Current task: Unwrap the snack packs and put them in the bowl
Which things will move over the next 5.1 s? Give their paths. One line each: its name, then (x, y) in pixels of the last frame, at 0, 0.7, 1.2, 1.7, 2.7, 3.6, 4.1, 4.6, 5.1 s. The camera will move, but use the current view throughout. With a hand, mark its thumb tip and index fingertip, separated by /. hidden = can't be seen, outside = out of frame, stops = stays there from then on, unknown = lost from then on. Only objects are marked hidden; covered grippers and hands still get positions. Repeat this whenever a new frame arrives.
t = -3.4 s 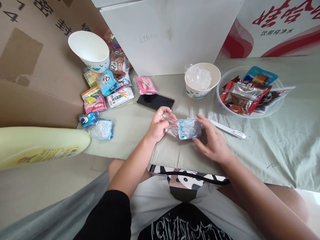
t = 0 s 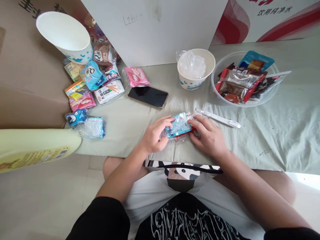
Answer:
blue snack pack bundled with a red one: (179, 126) (180, 128) (183, 133) (192, 129) (225, 128) (235, 75) stops
clear plastic wrap: (179, 127) (175, 130) (172, 133) (175, 130) (181, 131) (181, 138) (176, 138) (179, 146) (178, 128)
left hand: (164, 135)/(171, 129) (167, 129)/(166, 131) (169, 121)/(164, 126) (169, 139)/(164, 128) (170, 121)/(164, 121) (162, 117)/(164, 124) (153, 119)/(158, 130) (157, 124)/(168, 128) (136, 113)/(149, 113)
right hand: (193, 130)/(186, 122) (193, 129)/(186, 124) (189, 133)/(183, 124) (195, 130)/(187, 120) (219, 126)/(223, 113) (203, 165)/(197, 156) (199, 150)/(212, 128) (222, 135)/(218, 132) (212, 122)/(211, 120)

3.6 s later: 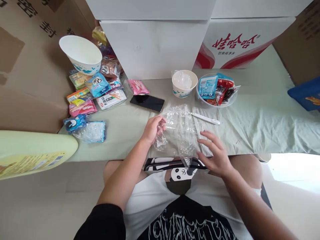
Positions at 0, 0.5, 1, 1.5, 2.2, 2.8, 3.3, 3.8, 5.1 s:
clear plastic wrap: (180, 131) (176, 132) (179, 138) (176, 125) (188, 130) (184, 131) (178, 138) (182, 124) (182, 133)
left hand: (164, 115)/(165, 122) (158, 116)/(163, 124) (161, 120)/(169, 124) (144, 113)/(152, 114) (141, 107)/(150, 116) (162, 119)/(161, 109) (170, 123)/(173, 119) (180, 126)/(169, 110) (171, 119)/(169, 127)
right hand: (198, 152)/(194, 142) (194, 141)/(202, 124) (209, 127)/(206, 125) (201, 120)/(199, 118) (209, 121)/(209, 123) (227, 120)/(216, 126) (187, 145)/(189, 150) (192, 125)/(190, 128) (192, 132)/(190, 124)

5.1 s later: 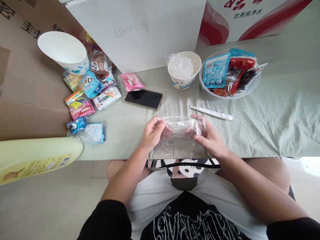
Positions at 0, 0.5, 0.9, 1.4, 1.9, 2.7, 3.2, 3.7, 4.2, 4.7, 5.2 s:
clear plastic wrap: (180, 135) (181, 132) (181, 135) (188, 120) (183, 130) (167, 100) (192, 66) (187, 64) stops
pink and red snack pack bundle: (132, 82) (132, 82) (132, 82) (132, 82) (132, 82) (132, 82) (134, 82) (135, 82) (137, 82) (158, 112) (185, 124)
clear plastic wrap: (131, 82) (131, 82) (131, 82) (131, 82) (131, 82) (131, 82) (133, 82) (135, 82) (138, 81) (160, 113) (186, 125)
white utility knife: (211, 113) (211, 113) (211, 113) (211, 113) (211, 113) (211, 113) (211, 113) (211, 113) (209, 112) (208, 115) (207, 127)
left hand: (165, 120)/(165, 128) (172, 127)/(172, 127) (166, 126)/(168, 131) (174, 128)/(173, 120) (181, 132)/(183, 132) (164, 100)/(156, 105) (181, 78)/(185, 78) (146, 66)/(148, 65) (139, 95)/(133, 78) (148, 105)/(147, 105) (174, 122)/(174, 117)
right hand: (190, 135)/(190, 123) (192, 128)/(192, 128) (200, 124)/(197, 135) (189, 132)/(196, 135) (189, 141)/(191, 124) (187, 138)/(184, 140) (186, 133)/(184, 135) (209, 126)/(205, 128) (214, 117)/(210, 110) (217, 121)/(208, 118) (214, 128)/(205, 125)

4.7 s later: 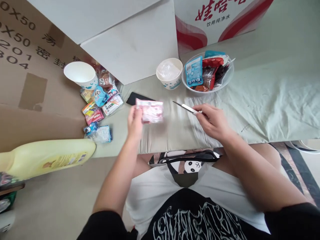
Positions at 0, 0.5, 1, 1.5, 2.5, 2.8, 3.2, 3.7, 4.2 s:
pink and red snack pack bundle: (150, 111) (173, 120) (172, 119) (172, 118) (174, 122) (177, 122) (177, 124) (177, 125) (179, 125)
clear plastic wrap: (150, 111) (173, 120) (172, 119) (172, 118) (172, 123) (176, 122) (177, 123) (176, 132) (180, 141)
white utility knife: (190, 109) (188, 118) (193, 118) (201, 104) stops
left hand: (139, 106)/(141, 107) (162, 118)/(165, 115) (161, 117)/(164, 114) (159, 118)/(157, 108) (149, 123)/(141, 110) (164, 124)/(162, 114) (164, 127)/(166, 124) (167, 141)/(166, 144) (171, 128)/(169, 119)
right hand: (198, 114)/(191, 112) (194, 120)/(188, 118) (197, 119)/(192, 119) (206, 108)/(202, 107) (198, 115)/(188, 107) (193, 121)/(185, 112) (194, 123)/(190, 124) (192, 135)/(194, 141) (189, 129)/(181, 119)

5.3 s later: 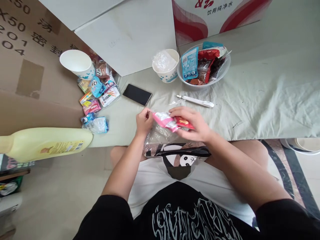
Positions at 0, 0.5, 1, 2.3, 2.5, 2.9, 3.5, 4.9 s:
pink and red snack pack bundle: (173, 122) (193, 56) (191, 70) (185, 70) (193, 72) stops
clear plastic wrap: (162, 135) (171, 121) (155, 113) (147, 109) (147, 111) (158, 140) (163, 123) (163, 121)
left hand: (153, 113)/(152, 117) (152, 115)/(154, 118) (153, 115)/(153, 118) (153, 115)/(153, 118) (153, 116)/(155, 118) (164, 139)/(164, 139) (155, 151)/(156, 133) (134, 124)/(137, 129)
right hand: (175, 129)/(169, 118) (182, 66)/(198, 70) (177, 56)/(197, 69) (185, 76)/(180, 66) (184, 86)/(175, 78) (160, 137)/(148, 121) (179, 128)/(182, 129) (194, 110)/(192, 114)

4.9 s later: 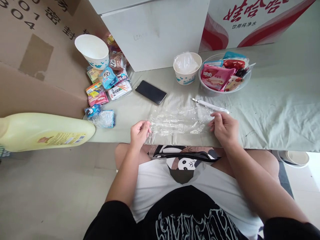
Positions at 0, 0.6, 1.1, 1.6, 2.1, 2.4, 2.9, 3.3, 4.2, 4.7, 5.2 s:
clear plastic wrap: (180, 121) (184, 125) (182, 126) (189, 129) (186, 137) (183, 133) (183, 127) (182, 130) (186, 131) (180, 149) (185, 132)
left hand: (150, 120)/(150, 126) (154, 127)/(155, 126) (168, 144)/(171, 134) (174, 153)/(177, 152) (174, 151)/(179, 146) (167, 142)/(167, 149) (172, 137)/(173, 130) (173, 138)/(173, 141) (177, 144)/(180, 142) (178, 135)/(174, 137) (180, 133)/(177, 132)
right hand: (214, 114)/(208, 118) (215, 116)/(217, 111) (191, 135)/(187, 130) (181, 150)/(177, 149) (190, 153)/(192, 153) (191, 138)/(194, 137) (194, 132)/(201, 122) (193, 132)/(196, 123) (198, 131)/(192, 126) (205, 151)/(182, 144) (191, 135)/(189, 134)

